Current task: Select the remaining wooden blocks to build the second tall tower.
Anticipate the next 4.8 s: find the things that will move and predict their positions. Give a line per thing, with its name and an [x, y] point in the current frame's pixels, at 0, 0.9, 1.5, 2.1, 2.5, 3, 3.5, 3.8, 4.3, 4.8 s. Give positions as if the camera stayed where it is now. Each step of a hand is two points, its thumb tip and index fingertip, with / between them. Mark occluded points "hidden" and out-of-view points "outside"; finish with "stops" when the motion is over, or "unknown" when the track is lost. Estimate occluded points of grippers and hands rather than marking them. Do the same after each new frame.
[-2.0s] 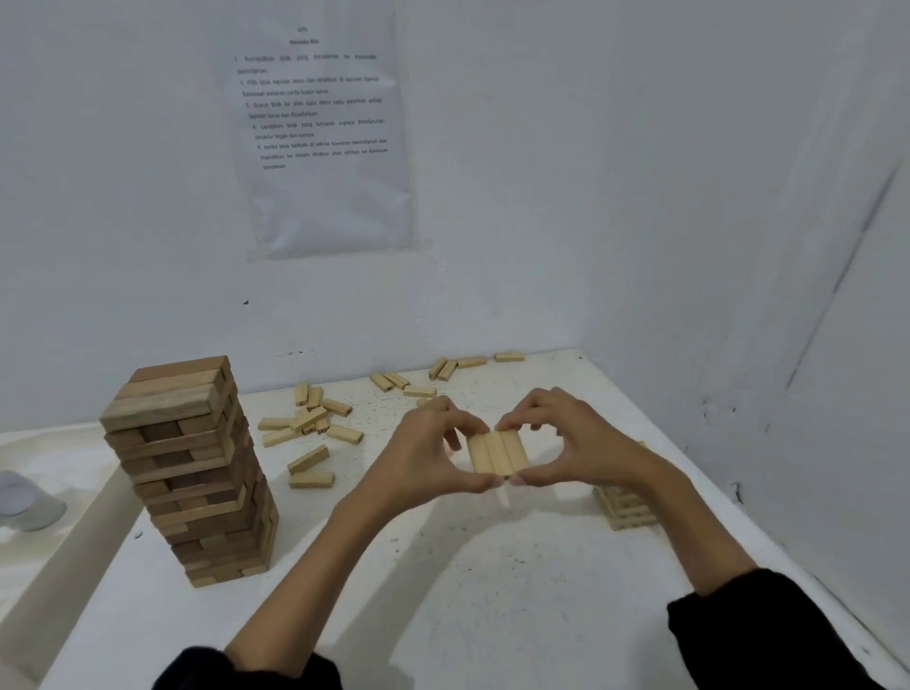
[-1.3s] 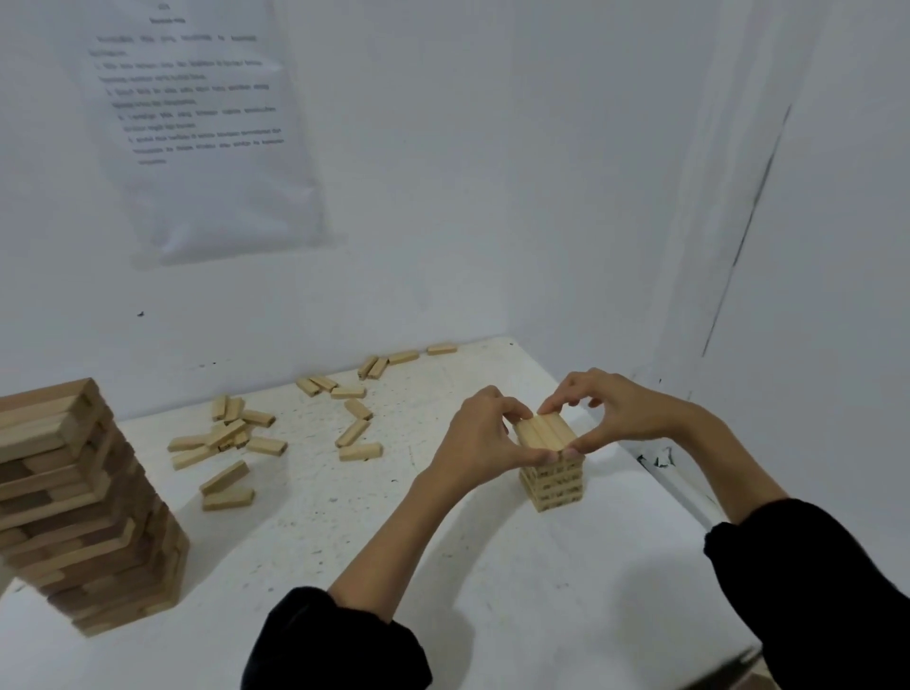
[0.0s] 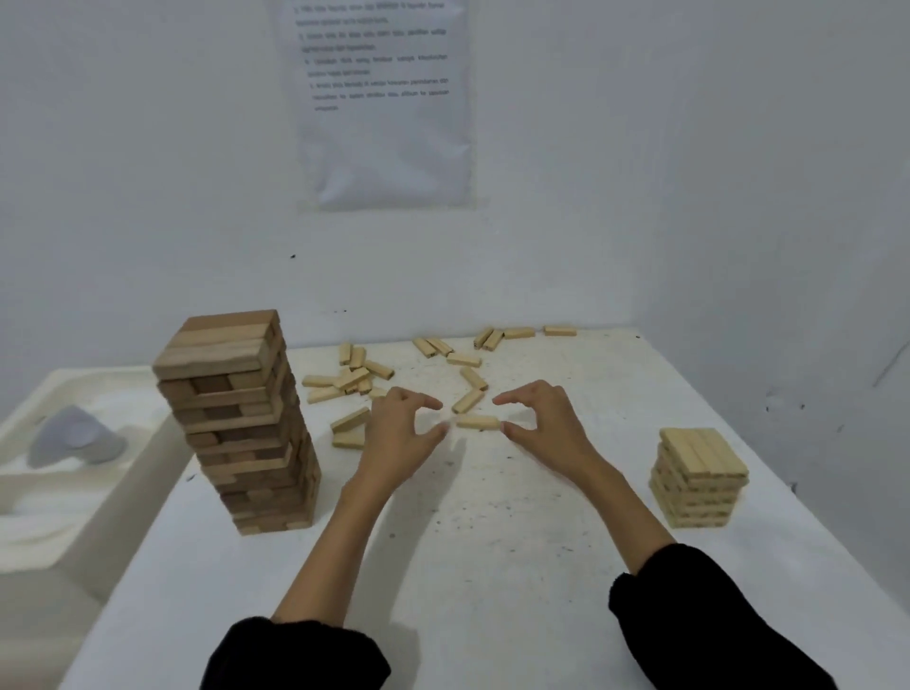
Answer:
light wooden block: [479, 423] [467, 420] [466, 417] [492, 509] [551, 491] [481, 477] [476, 480] [472, 481] [469, 480] [501, 442]
light wooden block: [468, 401] [468, 401] [452, 408] [470, 473] [478, 470] [481, 515] [479, 508] [478, 510] [476, 509] [509, 471]
light wooden block: [348, 440] [377, 441] [396, 443] [412, 451] [459, 457] [469, 493] [466, 494] [463, 496] [471, 497] [506, 460]
left hand: [446, 421]/[440, 403] [375, 464]/[395, 438] [382, 445]/[396, 421] [433, 452]/[417, 435] [488, 483]/[470, 443] [476, 520]/[469, 448] [487, 518]/[469, 441] [479, 548]/[430, 456] [475, 526]/[460, 452] [506, 489]/[500, 435]
right hand: [498, 420]/[493, 397] [482, 417]/[454, 409] [480, 434]/[438, 405] [493, 514]/[470, 463] [553, 497]/[538, 452] [495, 477]/[485, 456] [482, 524]/[480, 447] [496, 542]/[498, 455] [481, 525]/[478, 463] [521, 482]/[509, 434]

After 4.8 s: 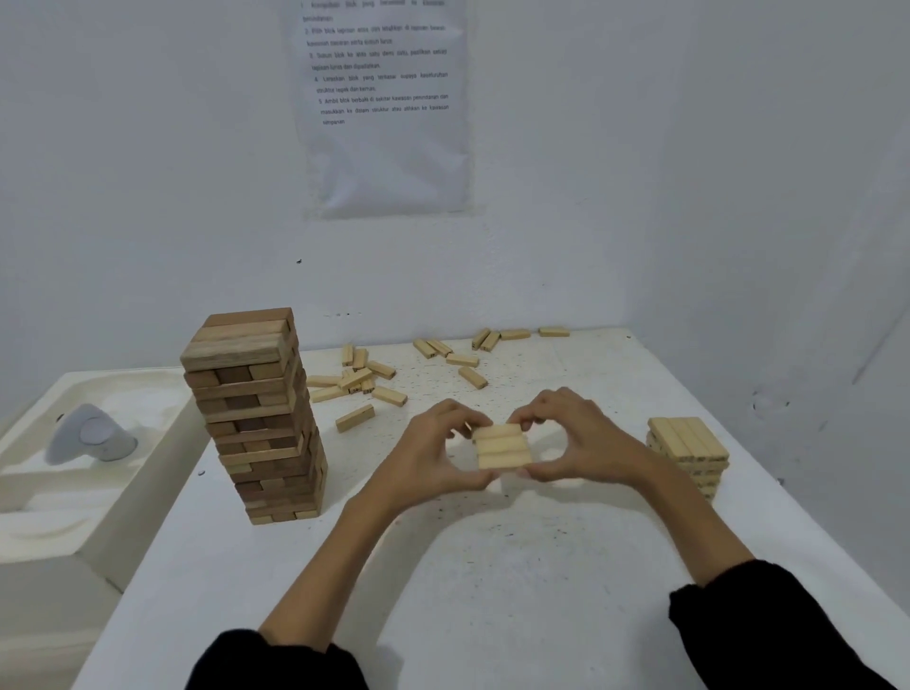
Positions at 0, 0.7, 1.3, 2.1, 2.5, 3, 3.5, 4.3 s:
light wooden block: [498, 431] [682, 410] [691, 416] stops
light wooden block: [505, 460] [700, 435] [712, 443] stops
light wooden block: [502, 445] [695, 422] [708, 429] stops
left hand: [503, 474]/[496, 426] [695, 452]/[673, 405] [667, 409]/[637, 395] [700, 396]/[680, 410] [697, 415]/[641, 390] [699, 463]/[650, 381] [701, 468]/[655, 382] [661, 418]/[726, 425]
right hand: [516, 469]/[504, 425] [710, 453]/[684, 405] [772, 398]/[718, 396] [748, 403]/[687, 401] [734, 399]/[700, 389] [716, 464]/[689, 398] [718, 475]/[695, 405] [765, 428]/[689, 413]

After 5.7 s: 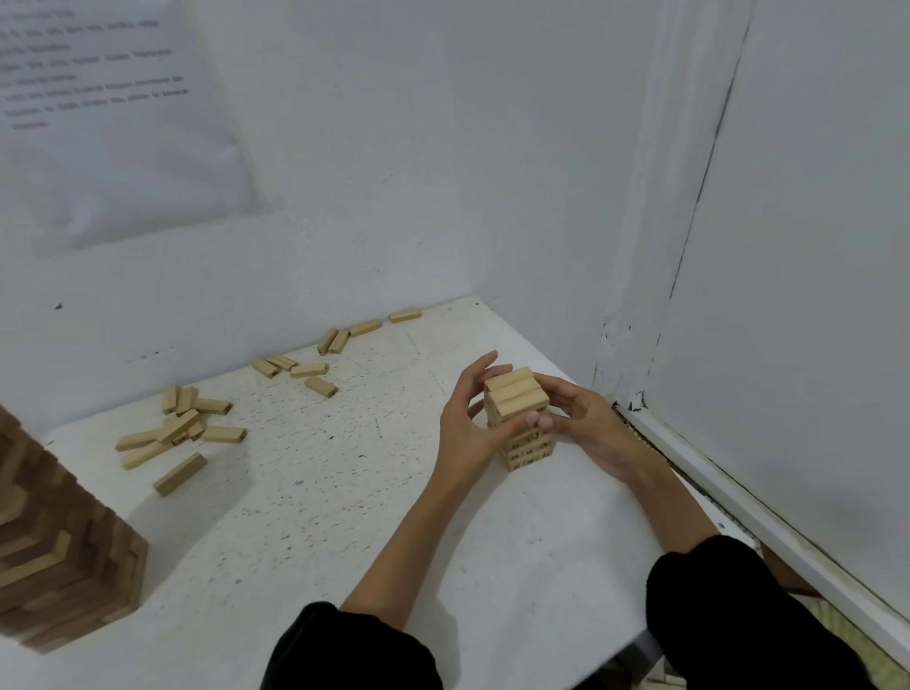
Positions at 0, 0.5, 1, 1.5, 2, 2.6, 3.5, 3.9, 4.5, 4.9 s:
left hand: [540, 415]/[501, 354] [537, 414]/[497, 354] [538, 415]/[497, 353] [528, 411]/[493, 351] [540, 418]/[502, 352] [548, 414]/[506, 351] [473, 405]/[515, 389] [467, 411]/[515, 398] [516, 400]/[466, 369] [481, 385]/[477, 360]
right hand: [533, 419]/[520, 377] [535, 412]/[522, 376] [533, 418]/[519, 376] [534, 417]/[520, 378] [531, 436]/[519, 383] [527, 451]/[516, 388] [573, 391]/[524, 388] [569, 389]/[527, 391] [573, 380]/[533, 370] [534, 421]/[528, 379]

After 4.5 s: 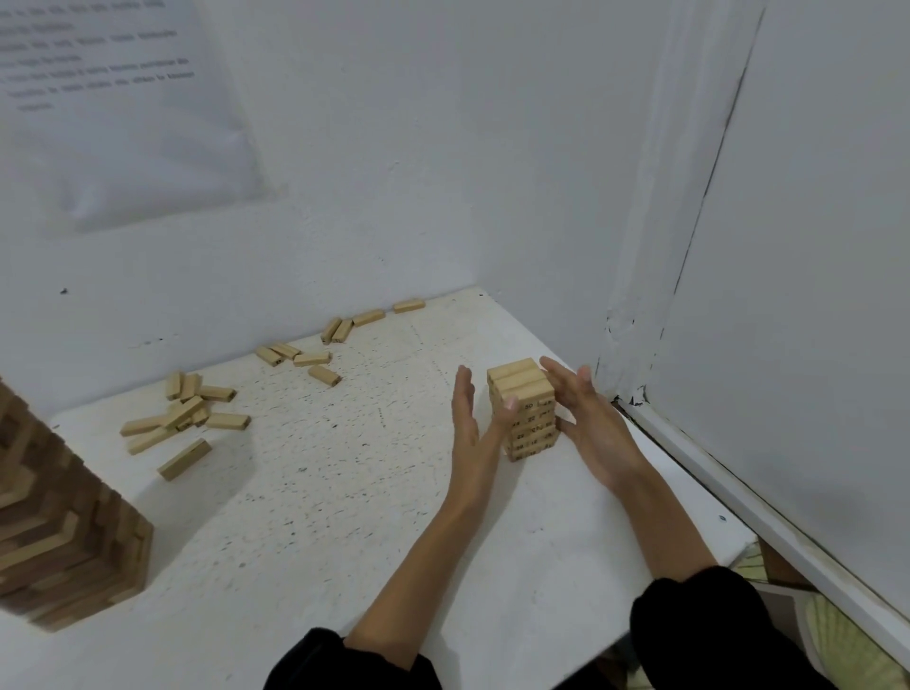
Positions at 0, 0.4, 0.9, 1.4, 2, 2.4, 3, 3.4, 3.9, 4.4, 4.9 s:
light wooden block: [313, 359] [313, 359] [313, 359] [313, 359] [313, 359] [315, 357] [315, 356] [289, 345] [296, 396] [299, 489] [300, 504]
light wooden block: [343, 330] [343, 330] [343, 330] [343, 330] [343, 330] [343, 330] [343, 330] [344, 336] [353, 407] [332, 494] [325, 497]
light wooden block: [368, 316] [368, 316] [368, 316] [368, 316] [368, 316] [366, 317] [357, 340] [358, 342] [373, 412] [355, 489] [343, 490]
left hand: [520, 391]/[471, 359] [486, 375]/[481, 350] [475, 380]/[484, 352] [390, 331]/[401, 317] [290, 376]/[309, 349] [294, 363]/[309, 343] [302, 358]/[307, 347] [285, 351]/[281, 345] [294, 405]/[292, 394] [310, 488]/[305, 475] [332, 529]/[322, 461]
right hand: [578, 372]/[537, 362] [537, 412]/[532, 371] [543, 403]/[537, 370] [474, 297]/[465, 278] [377, 343]/[377, 317] [367, 327]/[365, 309] [339, 340]/[348, 314] [331, 345]/[351, 323] [342, 428]/[359, 384] [338, 531]/[332, 449] [354, 513]/[335, 467]

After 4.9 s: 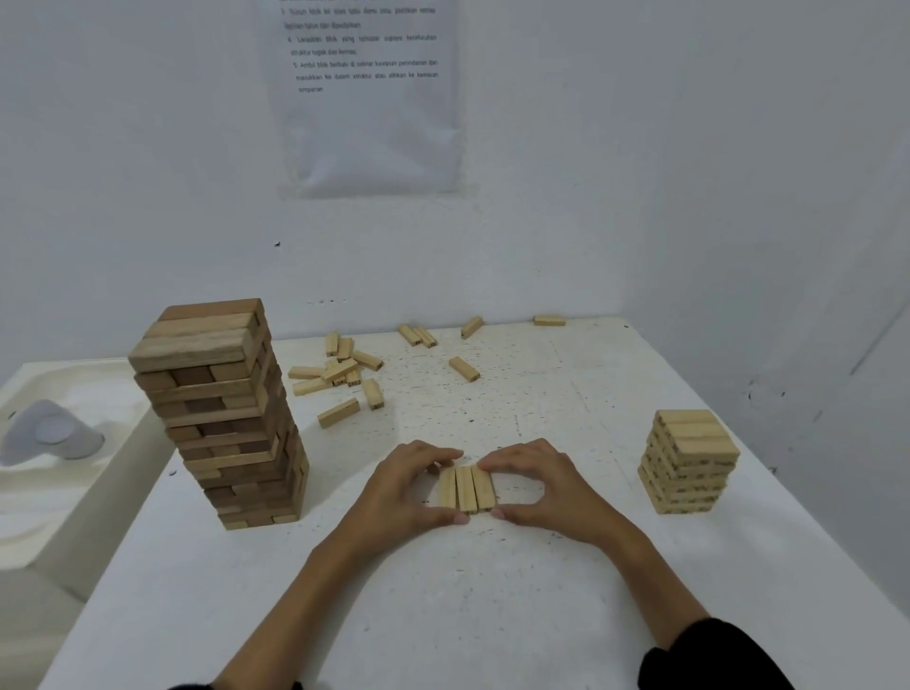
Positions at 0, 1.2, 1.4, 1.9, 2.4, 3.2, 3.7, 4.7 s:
light wooden block: [446, 488] [444, 494] [446, 492] [558, 403] [684, 418] [679, 421] stops
light wooden block: [465, 488] [461, 492] [464, 491] [579, 404] [703, 419] [696, 423] stops
light wooden block: [483, 487] [478, 491] [482, 489] [600, 405] [724, 419] stops
left hand: [477, 523]/[469, 453] [468, 523]/[459, 469] [473, 525]/[462, 466] [588, 444]/[572, 382] [719, 447]/[686, 396] [712, 451]/[682, 401] [717, 449]/[684, 396] [483, 341]/[480, 329]
right hand: [487, 512]/[477, 461] [467, 519]/[453, 464] [471, 517]/[459, 460] [584, 439]/[575, 375] [724, 449]/[690, 399] [710, 448]/[687, 397] [712, 450]/[687, 398] [519, 372]/[546, 345]

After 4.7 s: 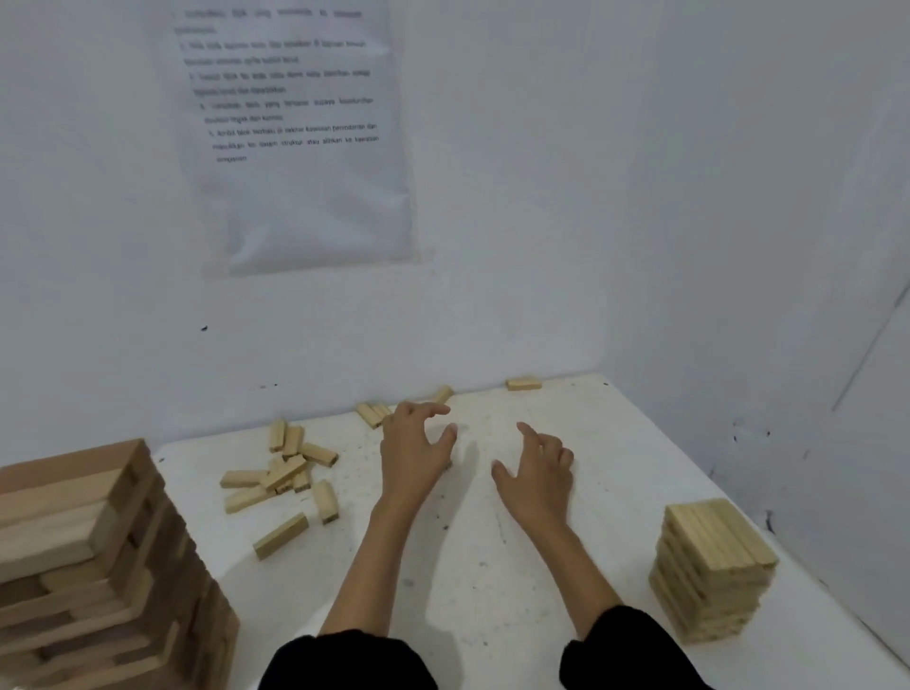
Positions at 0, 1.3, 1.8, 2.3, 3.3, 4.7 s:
light wooden block: [368, 414] [368, 413] [369, 422] [399, 466] outside [458, 681]
light wooden block: [442, 394] [436, 398] [455, 398] [486, 461] [455, 627] [453, 632]
light wooden block: [523, 383] [443, 416] [469, 421] [502, 496] [475, 638] [461, 642]
left hand: [452, 425]/[448, 410] [394, 415]/[356, 387] [377, 423]/[364, 400] [425, 470]/[392, 441] outside/[466, 647] outside/[402, 581]
right hand: [497, 456]/[523, 420] [421, 425]/[423, 396] [453, 424]/[451, 406] [488, 500]/[483, 474] [497, 629]/[466, 606] outside/[483, 568]

